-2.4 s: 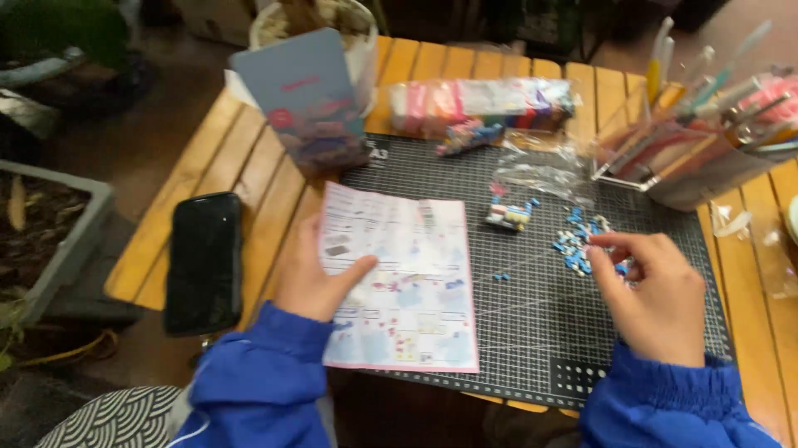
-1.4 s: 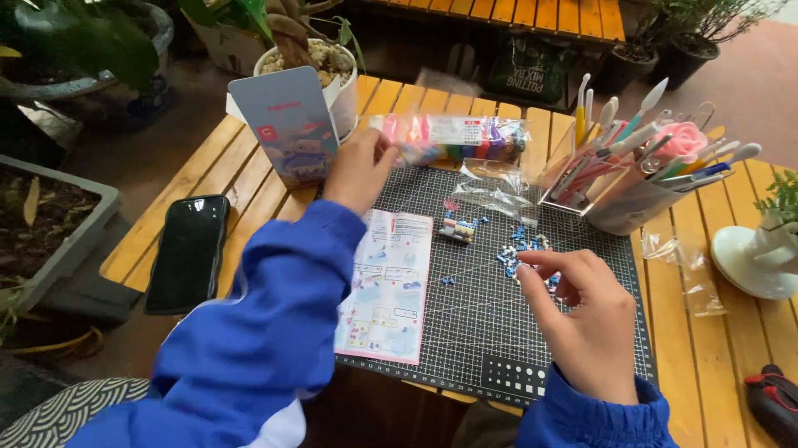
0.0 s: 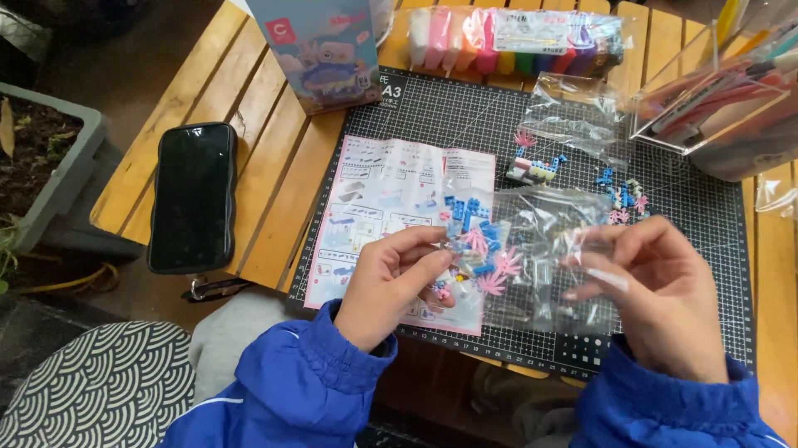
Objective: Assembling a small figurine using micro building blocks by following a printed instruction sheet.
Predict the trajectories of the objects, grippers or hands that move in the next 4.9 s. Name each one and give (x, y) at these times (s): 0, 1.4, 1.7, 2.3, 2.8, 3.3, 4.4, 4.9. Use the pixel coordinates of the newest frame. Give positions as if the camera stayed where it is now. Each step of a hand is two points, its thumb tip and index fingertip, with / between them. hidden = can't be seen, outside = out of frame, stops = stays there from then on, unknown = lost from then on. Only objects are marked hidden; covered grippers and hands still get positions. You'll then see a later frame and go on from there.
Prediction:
clear plastic bag of micro blocks: (524, 259) (528, 284) (531, 289) (538, 289) (546, 288) (539, 284) (529, 272) (524, 275)
left hand: (447, 260)/(449, 231) (446, 269)/(472, 235) (447, 288)/(476, 242) (459, 303)/(482, 237) (475, 298)/(485, 243) (480, 297)/(487, 241) (480, 289)/(484, 242) (479, 292)/(477, 258)
right hand: (585, 264)/(619, 264) (571, 286)/(526, 297) (573, 290)/(520, 284) (576, 293)/(530, 300) (525, 308)/(498, 305) (514, 310)/(498, 293) (499, 290)/(490, 285) (488, 298)/(484, 293)

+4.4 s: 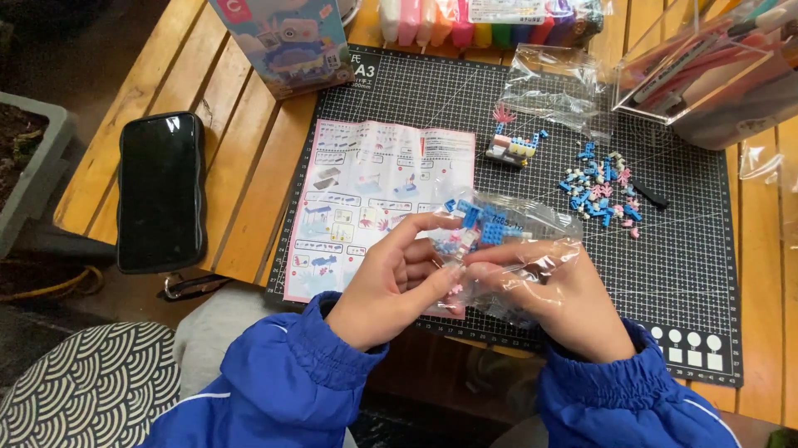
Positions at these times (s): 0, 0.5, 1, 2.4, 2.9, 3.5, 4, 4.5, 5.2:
clear plastic bag of micro blocks: (506, 253) (502, 256) (511, 267) (556, 282) (544, 271) (493, 224) (439, 190) (451, 187) (438, 179)
small white micro block: hidden hidden hidden hidden hidden (620, 219) (506, 228) stops
left hand: (457, 272)/(460, 224) (457, 275)/(453, 241) (467, 289)/(458, 256) (501, 305)/(497, 274) (481, 279)/(482, 262) (442, 260)/(438, 243) (414, 226)/(404, 220) (419, 231)/(412, 215) (408, 229)/(404, 212)
right hand: (477, 272)/(469, 267) (466, 281)/(463, 276) (481, 287)/(481, 286) (519, 312)/(522, 305) (513, 289)/(508, 283) (629, 226)/(628, 218) (510, 229)/(514, 224) stops

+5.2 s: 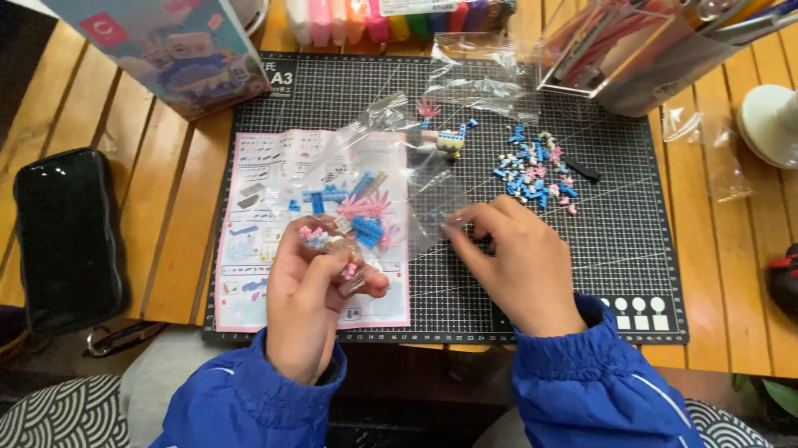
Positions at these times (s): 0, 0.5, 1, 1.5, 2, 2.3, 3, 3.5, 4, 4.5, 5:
clear plastic bag of micro blocks: (368, 193) (364, 193) (366, 192) (482, 254) (518, 297) (523, 308) (514, 302) (482, 273) (497, 276) (510, 280) (509, 284)
small blue micro block: hidden hidden (549, 204) (521, 218) (496, 231) (479, 228) (468, 226) hidden hidden hidden hidden
left hand: (344, 251)/(337, 233) (344, 247)/(337, 237) (342, 249)/(335, 238) (432, 307)/(422, 281) (458, 338)/(462, 307) (467, 349)/(469, 319) (457, 344)/(459, 313) (418, 309)/(428, 282) (403, 295)/(422, 276) (423, 315)/(433, 273) (428, 319)/(430, 276)
right hand: (450, 230)/(454, 225) (447, 228)/(459, 226) (560, 207)/(558, 201) (544, 208)/(556, 208) (500, 232)/(515, 239) (484, 230)/(491, 229) (465, 235)/(477, 234) (544, 277)/(522, 274) (517, 282)/(496, 272) (532, 288)/(498, 292) (537, 288)/(490, 284)

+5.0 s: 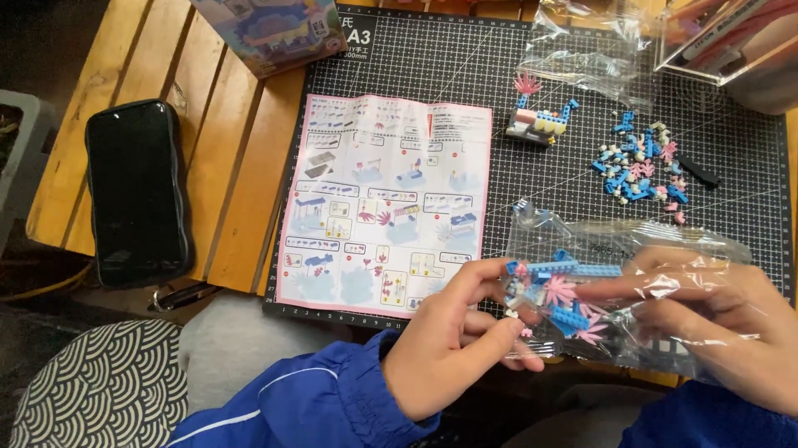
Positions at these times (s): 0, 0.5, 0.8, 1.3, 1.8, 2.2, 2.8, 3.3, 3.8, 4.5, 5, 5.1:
clear plastic bag of micro blocks: (611, 294) (612, 288) (598, 291) (591, 289) (580, 299) (579, 295) (576, 293) (573, 297) (576, 290) (584, 278) stops
left hand: (518, 322)/(518, 272) (510, 314)/(504, 251) (492, 319)/(509, 260) (486, 306)/(495, 252) (506, 322)/(483, 277) (501, 302)/(498, 260) (488, 298)/(503, 260) (487, 292)/(516, 272) (481, 291)/(493, 238) (500, 319)/(478, 231) (495, 302)/(492, 224) (491, 302)/(494, 222)
right hand: (637, 300)/(578, 288) (618, 296)/(585, 325) (607, 307)/(583, 314) (599, 317)/(584, 294) (575, 329)/(561, 305) (576, 306)/(562, 328) (582, 295)/(534, 273) (583, 307)/(545, 304) (589, 288)/(537, 276) (587, 287)/(565, 278) (558, 302)/(549, 307) (558, 299)/(552, 305)

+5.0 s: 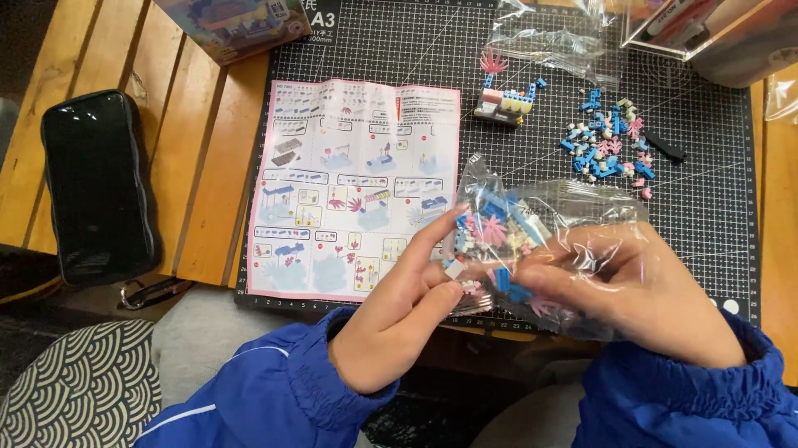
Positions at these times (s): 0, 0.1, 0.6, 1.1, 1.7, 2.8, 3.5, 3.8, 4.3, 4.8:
clear plastic bag of micro blocks: (544, 255) (543, 255) (536, 255) (542, 257) (536, 255) (519, 248) (517, 248) (519, 245) (533, 236) (495, 197)
small white micro block: hidden hidden hidden hidden hidden hidden (469, 271) (478, 266) (547, 232) (635, 189)
left hand: (457, 279)/(455, 203) (452, 279)/(455, 200) (449, 274)/(462, 202) (452, 280)/(461, 198) (463, 286)/(454, 193) (458, 266)/(455, 191) (454, 261)/(454, 190) (456, 263)/(456, 187) (452, 258)/(443, 182) (431, 247)/(422, 180)
right hand: (522, 277)/(515, 283) (522, 274)/(517, 281) (526, 270)/(504, 283) (518, 285)/(502, 280) (515, 269)/(480, 272) (477, 257)/(486, 274) (472, 264)/(477, 264) (483, 262)/(488, 267) (502, 261)/(503, 250) (635, 189)/(645, 189)

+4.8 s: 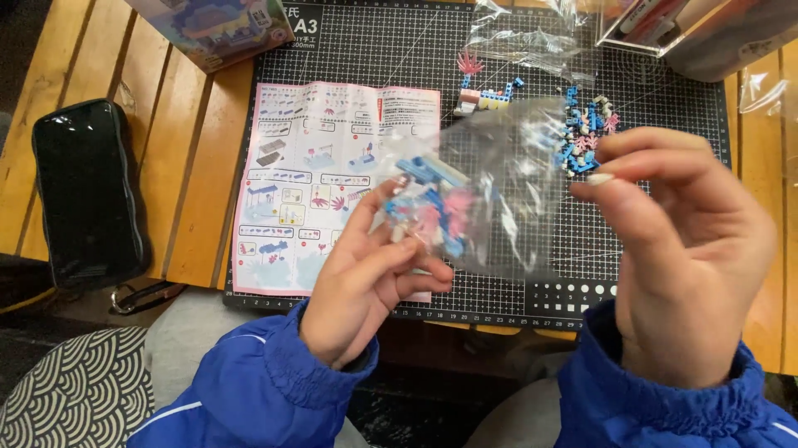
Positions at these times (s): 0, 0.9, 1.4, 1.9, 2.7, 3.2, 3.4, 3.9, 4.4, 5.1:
clear plastic bag of micro blocks: (474, 193) (245, 112) (238, 109) (243, 109) (246, 112) (250, 116) (260, 116) (325, 153) (483, 232) (386, 166)
small white micro block: (600, 179) (483, 221) (483, 217) (481, 218) (484, 214) stops
left hand: (413, 243)/(404, 179) (268, 208)/(257, 167) (264, 207)/(249, 157) (267, 210)/(253, 161) (267, 211)/(254, 161) (269, 211)/(255, 166) (277, 212)/(264, 165) (316, 223)/(301, 161) (398, 258)/(392, 188) (350, 231)/(332, 166)
right hand: (600, 180)/(611, 180) (498, 224)/(499, 222) (498, 225)/(497, 216) (487, 226)/(496, 221) (424, 276)/(425, 230) (395, 285)/(385, 235) (395, 283)/(392, 242) (508, 224)/(498, 210) (580, 246)/(597, 227) (688, 165)/(682, 151)

